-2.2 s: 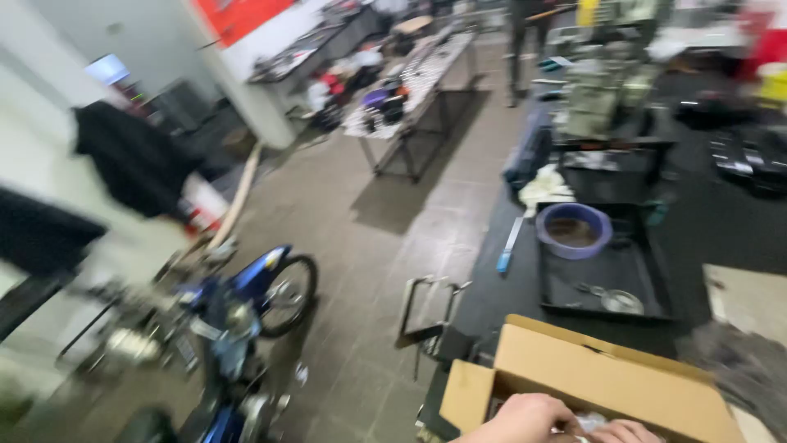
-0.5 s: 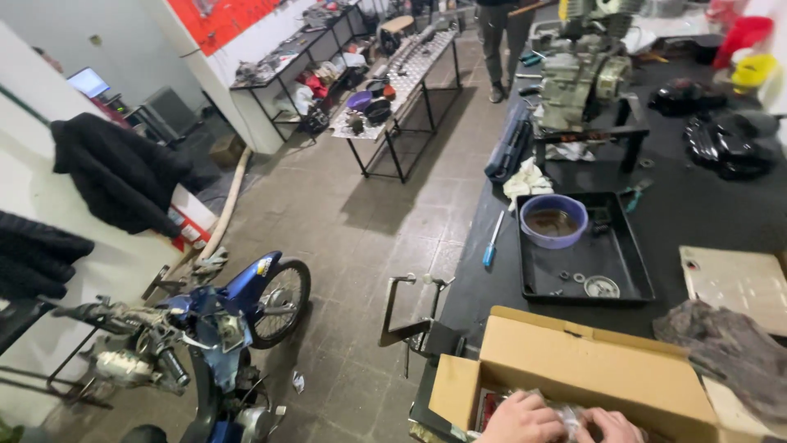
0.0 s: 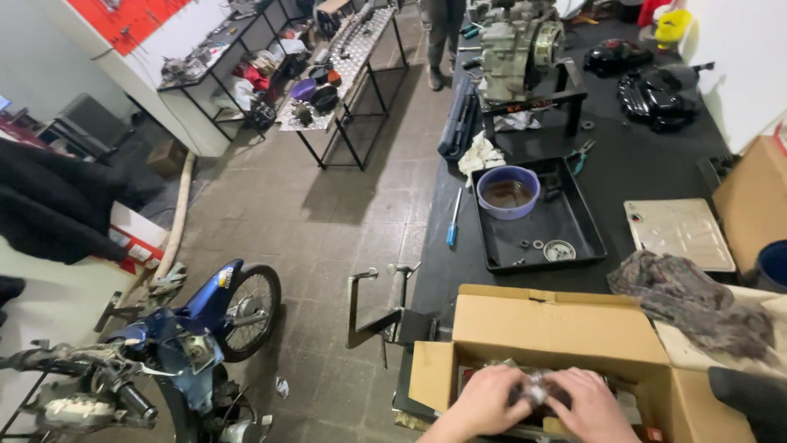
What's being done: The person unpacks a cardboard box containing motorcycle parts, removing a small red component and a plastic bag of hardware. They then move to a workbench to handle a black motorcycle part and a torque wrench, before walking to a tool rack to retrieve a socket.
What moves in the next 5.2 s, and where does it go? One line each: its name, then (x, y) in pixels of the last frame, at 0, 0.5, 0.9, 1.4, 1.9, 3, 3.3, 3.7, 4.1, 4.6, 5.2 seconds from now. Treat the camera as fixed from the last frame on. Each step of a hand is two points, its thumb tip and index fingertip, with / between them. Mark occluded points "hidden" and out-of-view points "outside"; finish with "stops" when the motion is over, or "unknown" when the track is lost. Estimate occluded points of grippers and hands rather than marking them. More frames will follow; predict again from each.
black and red packaging card: hidden hidden hidden hidden hidden hidden hidden (529, 389) (517, 382) (530, 395) (549, 375)
left hand: (533, 402)/(523, 389) (511, 388)/(512, 372) (495, 393)/(490, 383) (512, 404)/(520, 365) (516, 409)/(521, 404) (521, 382)/(531, 374) (517, 378)/(520, 371) (508, 386)/(510, 367) (495, 367)/(510, 361) (488, 389)/(502, 377) (498, 417)/(508, 361)
right hand: (549, 400)/(547, 375) (580, 402)/(586, 393) (566, 423)/(558, 407) (563, 439)/(560, 426) outside (553, 432)/(545, 413) (535, 435)/(536, 414) (543, 416)/(539, 370) (541, 412)/(527, 383) (555, 409)/(553, 397) (564, 372)/(569, 366)

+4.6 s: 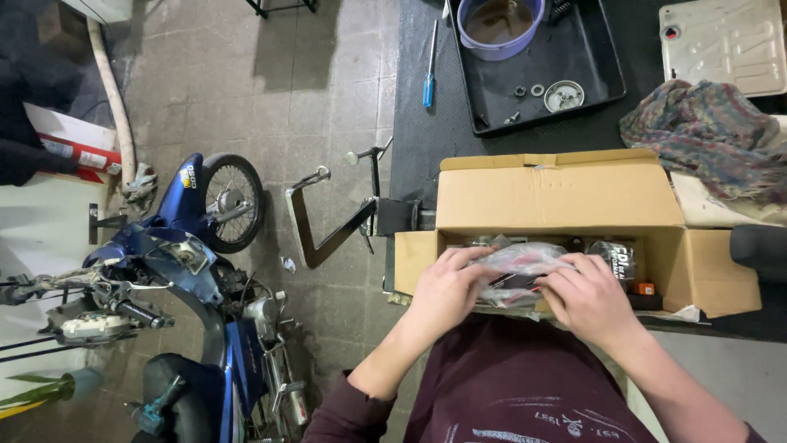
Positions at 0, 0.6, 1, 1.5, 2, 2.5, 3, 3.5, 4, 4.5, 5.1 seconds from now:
clear plastic bag of hardware: (519, 272) (519, 278) (522, 271) (525, 268) (534, 257) (528, 265) (531, 266) (515, 276) (511, 296) (499, 285) (523, 273)
black and red packaging card: (519, 281) (542, 257) (554, 254) (577, 248) (595, 241) (583, 257) (562, 267) (532, 275) (518, 302) (513, 294) (544, 258)
small red component: hidden hidden hidden hidden hidden hidden hidden hidden (473, 272) (449, 300) hidden
left hand: (473, 285)/(488, 272) (484, 311)/(495, 253) (496, 275)/(497, 266) (498, 271)/(496, 261) (485, 269)/(500, 246) (491, 265)/(504, 258) (498, 263)/(494, 260) (476, 269)/(485, 250) (465, 276)/(476, 265) (448, 307)/(454, 299) (499, 280)/(500, 270)
right hand: (545, 292)/(545, 281) (559, 254)/(565, 245) (569, 261)/(577, 250) (585, 259)/(595, 256) (598, 251)/(602, 234) (589, 265)/(590, 253) (572, 271)/(574, 260) (557, 283)/(550, 265) (537, 330)/(546, 292) (523, 322)/(520, 303) (554, 276)/(564, 269)

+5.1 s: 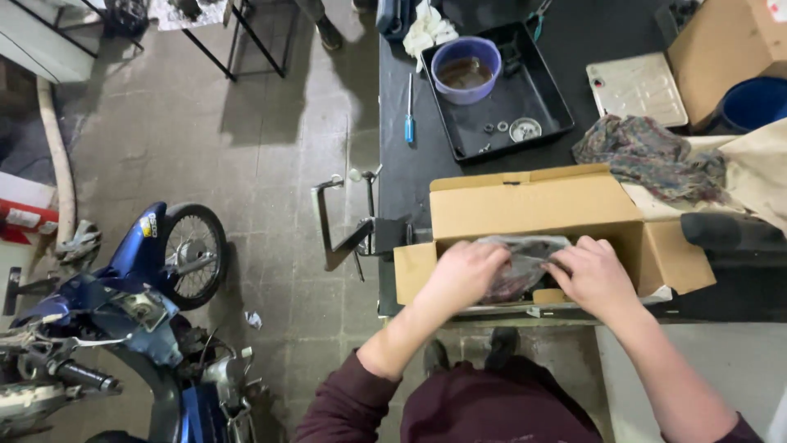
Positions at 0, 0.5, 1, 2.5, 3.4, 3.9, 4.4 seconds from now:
clear plastic bag of hardware: (521, 267) (522, 267) (517, 257) (509, 262) (497, 265) (491, 263) (500, 264)
black and red packaging card: (536, 255) (531, 252) (526, 246) hidden (518, 231) (505, 230) (524, 229)
small red component: hidden hidden hidden hidden (483, 271) (487, 272) (491, 302)
left hand: (504, 271)/(503, 262) (502, 272)/(500, 258) (512, 298)/(508, 285) (495, 292)/(484, 286) (486, 274)/(481, 269) (483, 274)/(488, 275) (491, 307)/(483, 300)
right hand: (548, 270)/(555, 263) (545, 279)/(536, 275) (532, 281)/(529, 256) (524, 260)/(522, 255) (507, 258)/(506, 244) (507, 255)/(505, 249) (514, 253)/(517, 246)

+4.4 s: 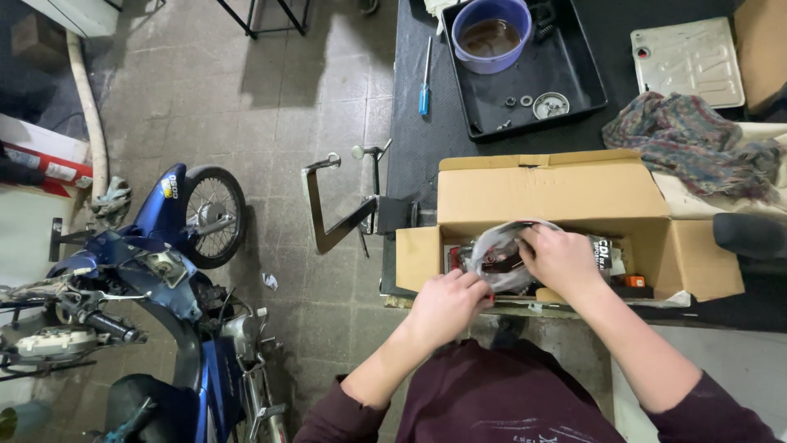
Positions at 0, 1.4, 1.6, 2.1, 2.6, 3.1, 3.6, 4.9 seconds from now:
clear plastic bag of hardware: (504, 257) (490, 258) (489, 255) (488, 255) (488, 255) (488, 255) (488, 255) (484, 261)
black and red packaging card: (531, 225) (461, 233) (461, 233) hidden hidden hidden hidden hidden
small red component: (489, 298) (480, 319) (478, 311) (464, 288) (496, 284) (500, 294) (511, 314) (470, 300)
small silver bolt: hidden hidden hidden (486, 267) (510, 286) (512, 301) (540, 313) hidden
left hand: (488, 303)/(481, 295) (479, 326)/(477, 315) (476, 320)/(474, 311) (464, 295)/(462, 285) (496, 295)/(493, 286) (497, 305)/(493, 294) (506, 324)/(505, 308) (461, 307)/(464, 290)
right hand: (521, 246)/(526, 238) (481, 276)/(482, 274) (462, 276)/(467, 270) (487, 277)/(490, 266) (513, 298)/(511, 280) (504, 320)/(513, 299) (528, 322)/(532, 309) (497, 281)/(496, 270)

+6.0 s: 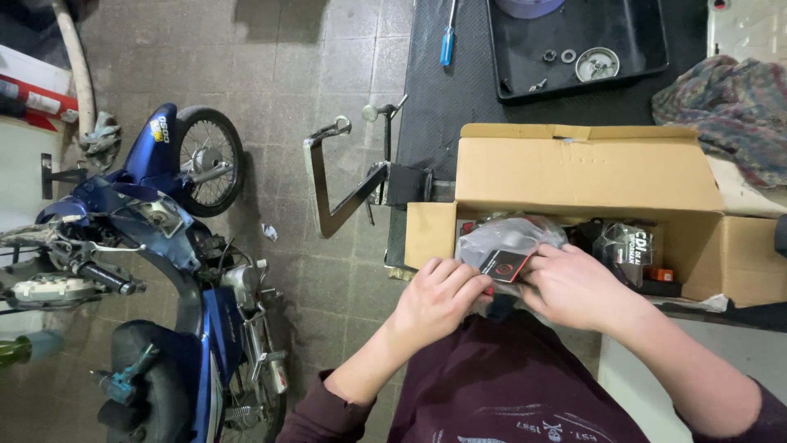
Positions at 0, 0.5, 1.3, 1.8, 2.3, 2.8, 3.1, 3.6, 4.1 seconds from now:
clear plastic bag of hardware: (510, 249) (511, 247) (508, 247) (497, 244) (493, 240) (497, 239) (498, 240) (489, 250) (489, 250)
black and red packaging card: (504, 266) (502, 253) (506, 259) (490, 250) (479, 233) hidden hidden hidden hidden
small red component: (488, 290) (483, 285) (477, 278) (473, 284) (467, 278) (462, 272) (459, 269) (463, 271) (510, 280)
small silver bolt: hidden hidden hidden hidden hidden hidden hidden (490, 249) (523, 280)
left hand: (482, 299)/(486, 280) (480, 294)/(483, 274) (478, 288)/(474, 268) (474, 293)/(473, 274) (461, 287)/(463, 268) (459, 278)/(459, 262) (459, 273)/(456, 259) (466, 282)/(460, 268) (502, 286)/(508, 271)
right hand: (525, 295)/(522, 282) (517, 288)/(518, 267) (505, 286)/(513, 270) (497, 279)/(519, 270) (500, 254)/(499, 249) (477, 246)/(485, 250) (471, 249)/(475, 247) (502, 251)/(495, 246) (520, 293)/(523, 283)

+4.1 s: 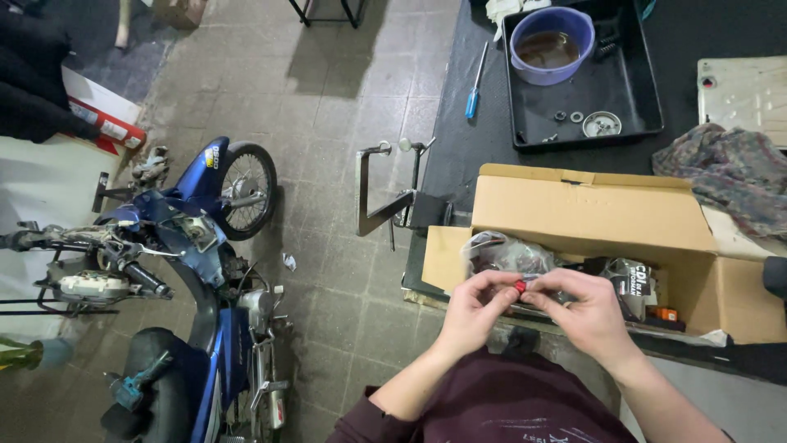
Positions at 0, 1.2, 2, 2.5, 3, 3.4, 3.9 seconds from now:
small red component: (520, 285) (252, 287) (193, 118) (173, 32) outside outside outside
small silver bolt: (531, 285) hidden (188, 113) hidden hidden hidden outside
left hand: (512, 291)/(518, 279) (241, 288)/(255, 279) (178, 115)/(188, 103) (176, 35)/(186, 36) outside outside outside
right hand: (528, 297)/(531, 288) (260, 292)/(259, 279) (198, 120)/(198, 113) (162, 36)/(161, 16) outside outside outside

